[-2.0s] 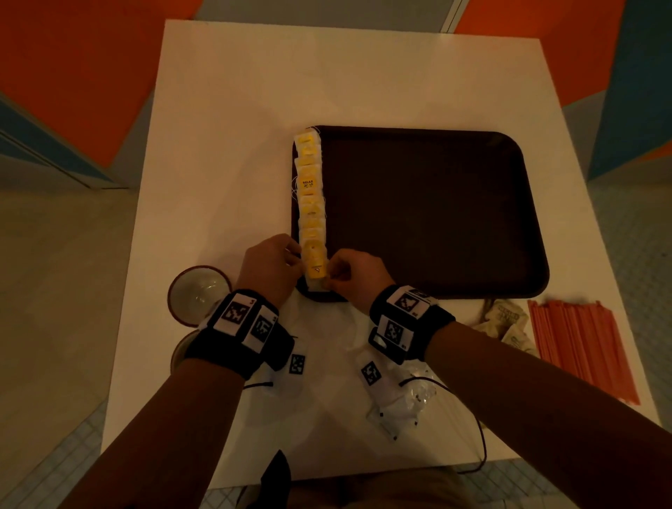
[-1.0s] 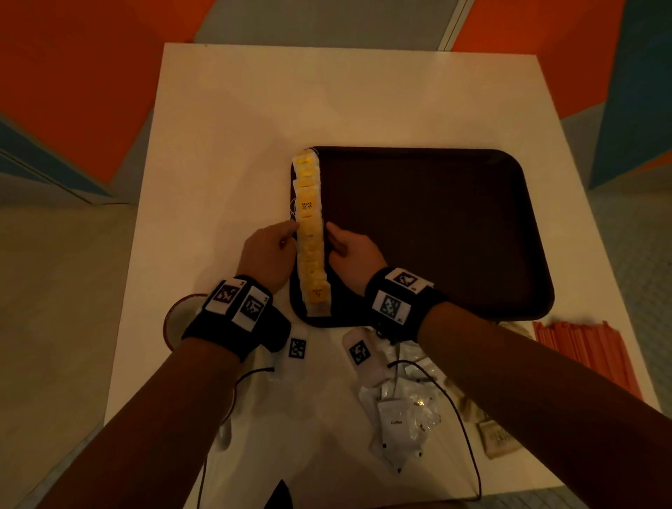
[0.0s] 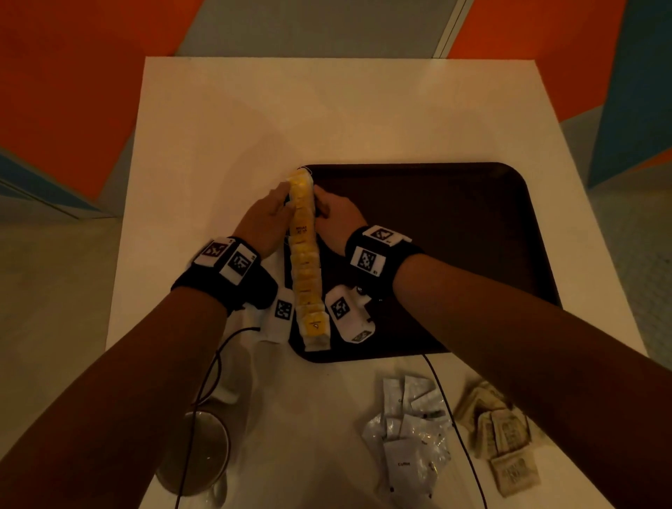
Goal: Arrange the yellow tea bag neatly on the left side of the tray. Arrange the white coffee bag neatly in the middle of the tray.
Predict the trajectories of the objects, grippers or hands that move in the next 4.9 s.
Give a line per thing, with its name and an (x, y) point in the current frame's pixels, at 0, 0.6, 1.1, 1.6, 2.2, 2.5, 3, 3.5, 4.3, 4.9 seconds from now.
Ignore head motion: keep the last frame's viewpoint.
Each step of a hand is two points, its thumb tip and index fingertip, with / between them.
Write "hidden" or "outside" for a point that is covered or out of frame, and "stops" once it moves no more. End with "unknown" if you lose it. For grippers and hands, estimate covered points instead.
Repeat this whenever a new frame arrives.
bunch of white coffee bags: (410, 430) (410, 430) (392, 388) (363, 378) (387, 340) (378, 350) (424, 331) (418, 320) (390, 314) (454, 273)
left hand: (295, 201)/(293, 180) (294, 201)/(288, 169) (384, 450)/(373, 397) (394, 438)/(380, 407) (382, 404)/(374, 399) (408, 409)/(416, 386) (376, 353)/(376, 311) (379, 332)/(401, 323) (395, 314)/(421, 314) (408, 324)/(413, 312)
right hand: (304, 214)/(305, 188) (336, 207)/(336, 175) (428, 448)/(424, 367) (411, 447)/(400, 380) (451, 402)/(451, 371) (433, 437)/(426, 403) (499, 422)/(474, 374) (495, 401)/(473, 361) (456, 371)/(449, 341) (497, 310)/(500, 290)

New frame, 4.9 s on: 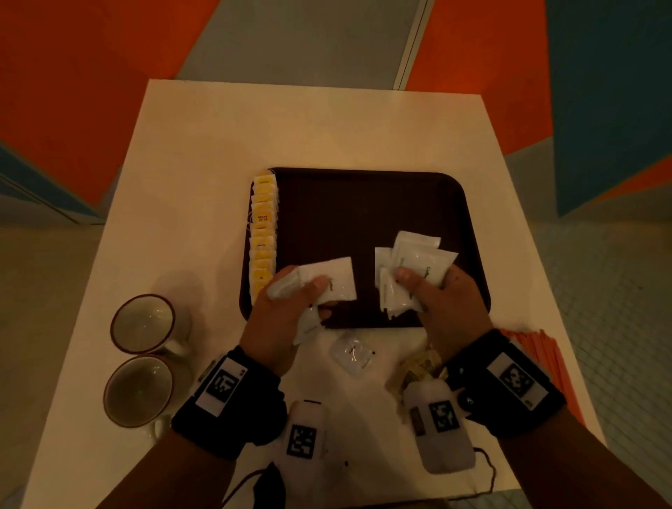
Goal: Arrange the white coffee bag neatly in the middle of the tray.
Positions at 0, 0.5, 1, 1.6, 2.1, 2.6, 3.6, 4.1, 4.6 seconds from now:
bunch of white coffee bags: (410, 273) (351, 308) (357, 285) (358, 297) (359, 300) (331, 288) (307, 287) (308, 290) (319, 279)
left hand: (325, 278)/(328, 268) (311, 263)/(360, 282) (322, 270)/(331, 263) (324, 270)/(354, 277) (327, 271)/(350, 273) (333, 277)/(333, 260) (318, 269)/(314, 237) (301, 242)/(321, 227) (330, 261)/(331, 229)
right hand: (398, 269)/(401, 254) (355, 316)/(351, 302) (361, 283)/(354, 262) (367, 296)/(363, 282) (367, 302)/(362, 290) (389, 286)/(381, 270) (337, 333)/(326, 334) (322, 324)/(305, 317) (325, 314)/(305, 303)

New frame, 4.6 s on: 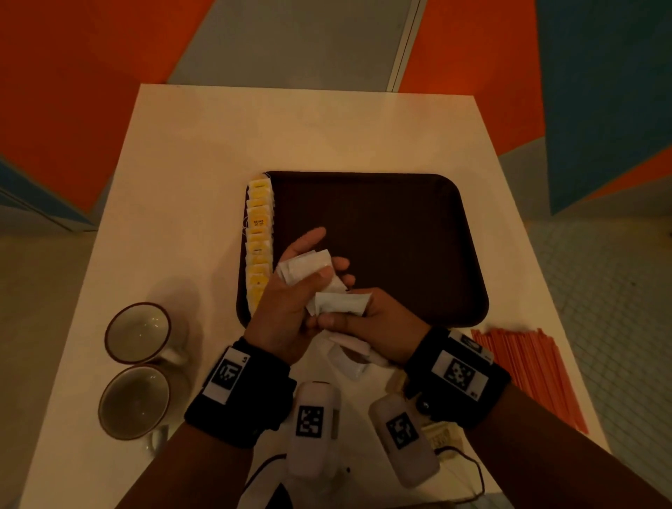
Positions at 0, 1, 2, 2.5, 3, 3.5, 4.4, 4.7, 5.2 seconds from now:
bunch of white coffee bags: (317, 283) (330, 292) (335, 308) (308, 302) (333, 319) (328, 320) (321, 326) (309, 303) (324, 281)
left hand: (328, 265)/(328, 232) (322, 267)/(340, 273) (344, 297)/(341, 293) (316, 278)/(321, 269) (296, 272)/(348, 283) (359, 304)/(363, 290) (345, 332)/(345, 275) (328, 302)/(335, 260) (347, 274)/(331, 229)
right hand: (324, 319)/(303, 309) (358, 271)/(347, 266) (355, 278)/(333, 245) (390, 281)/(391, 276) (357, 281)/(363, 272) (343, 292)/(321, 282) (305, 355)/(304, 301) (317, 307)/(314, 264) (338, 267)/(317, 253)

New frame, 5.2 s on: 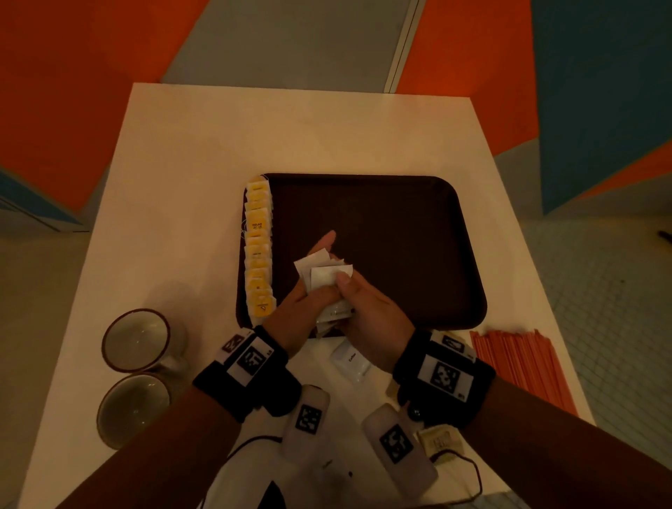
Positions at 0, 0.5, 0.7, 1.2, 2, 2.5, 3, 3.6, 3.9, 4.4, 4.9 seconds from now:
bunch of white coffee bags: (327, 287) (325, 262) (329, 262) (317, 194) (310, 194) (311, 218) (309, 218) (310, 218) (309, 217) (311, 218) (311, 210)
left hand: (349, 280)/(333, 234) (340, 252)/(338, 231) (326, 227)/(334, 228) (311, 196)/(310, 193) (303, 190)/(305, 193) (298, 219)/(305, 210) (294, 210)/(293, 191) (302, 219)/(307, 214) (296, 231)/(299, 216) (308, 243)/(306, 227) (298, 209)/(297, 206)
right hand: (341, 272)/(319, 259) (336, 252)/(323, 225) (335, 250)/(322, 231) (320, 184)/(322, 183) (318, 191)/(317, 191) (324, 222)/(326, 212) (326, 212)/(324, 205) (324, 218)/(321, 208) (324, 242)/(329, 231) (328, 260)/(333, 251) (328, 234)/(331, 230)

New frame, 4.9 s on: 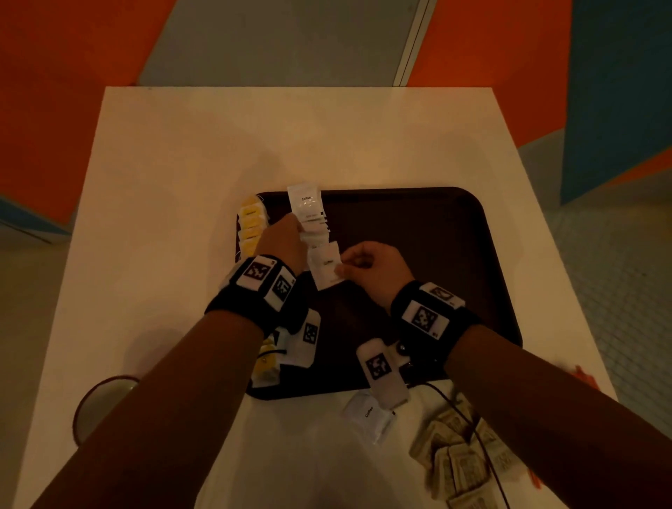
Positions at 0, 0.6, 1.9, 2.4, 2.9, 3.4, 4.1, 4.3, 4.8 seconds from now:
bunch of white coffee bags: (316, 238) (312, 241) (313, 241) (313, 234) (315, 254) stops
left hand: (300, 236)/(299, 231) (291, 252)/(297, 239) (293, 263)/(301, 255) (299, 252)/(305, 238) (292, 268)/(301, 249) (298, 273)/(302, 255) (299, 263)/(300, 251) (301, 263)/(304, 249) (293, 225)/(296, 215)
right hand: (337, 267)/(340, 261) (319, 276)/(331, 270) (326, 279)/(331, 260) (324, 267)/(329, 253) (333, 260)/(335, 254) (341, 265)/(336, 262) (341, 272)/(328, 254) (338, 272)/(320, 249) (335, 224)/(320, 205)

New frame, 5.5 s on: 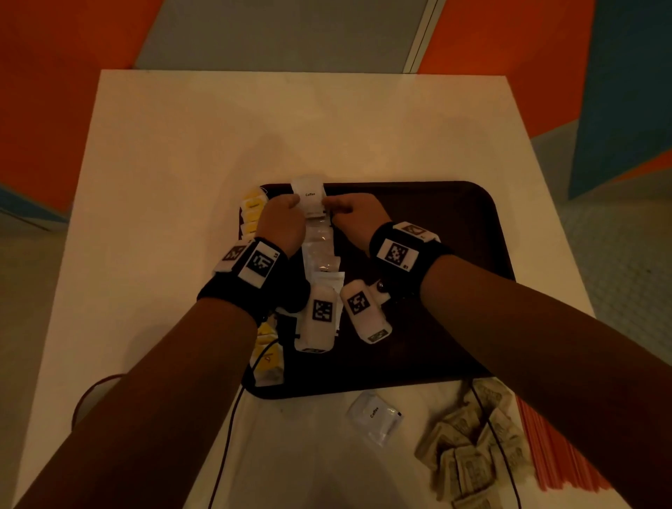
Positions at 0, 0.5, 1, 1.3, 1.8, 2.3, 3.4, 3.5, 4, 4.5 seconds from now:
left hand: (297, 215)/(300, 201) (301, 232)/(313, 224) (296, 235)/(315, 222) (297, 238)/(314, 221) (308, 234)/(317, 223) (308, 220)/(323, 208) (294, 226)/(289, 205) (299, 234)/(292, 213) (299, 231)/(290, 205) (301, 245)/(295, 221)
right hand: (338, 219)/(325, 203) (351, 246)/(325, 221) (347, 243)/(331, 217) (351, 238)/(335, 229) (343, 235)/(330, 222) (342, 232)/(331, 208) (347, 235)/(340, 211) (344, 244)/(331, 223) (344, 239)/(329, 213) (336, 250)/(334, 229)

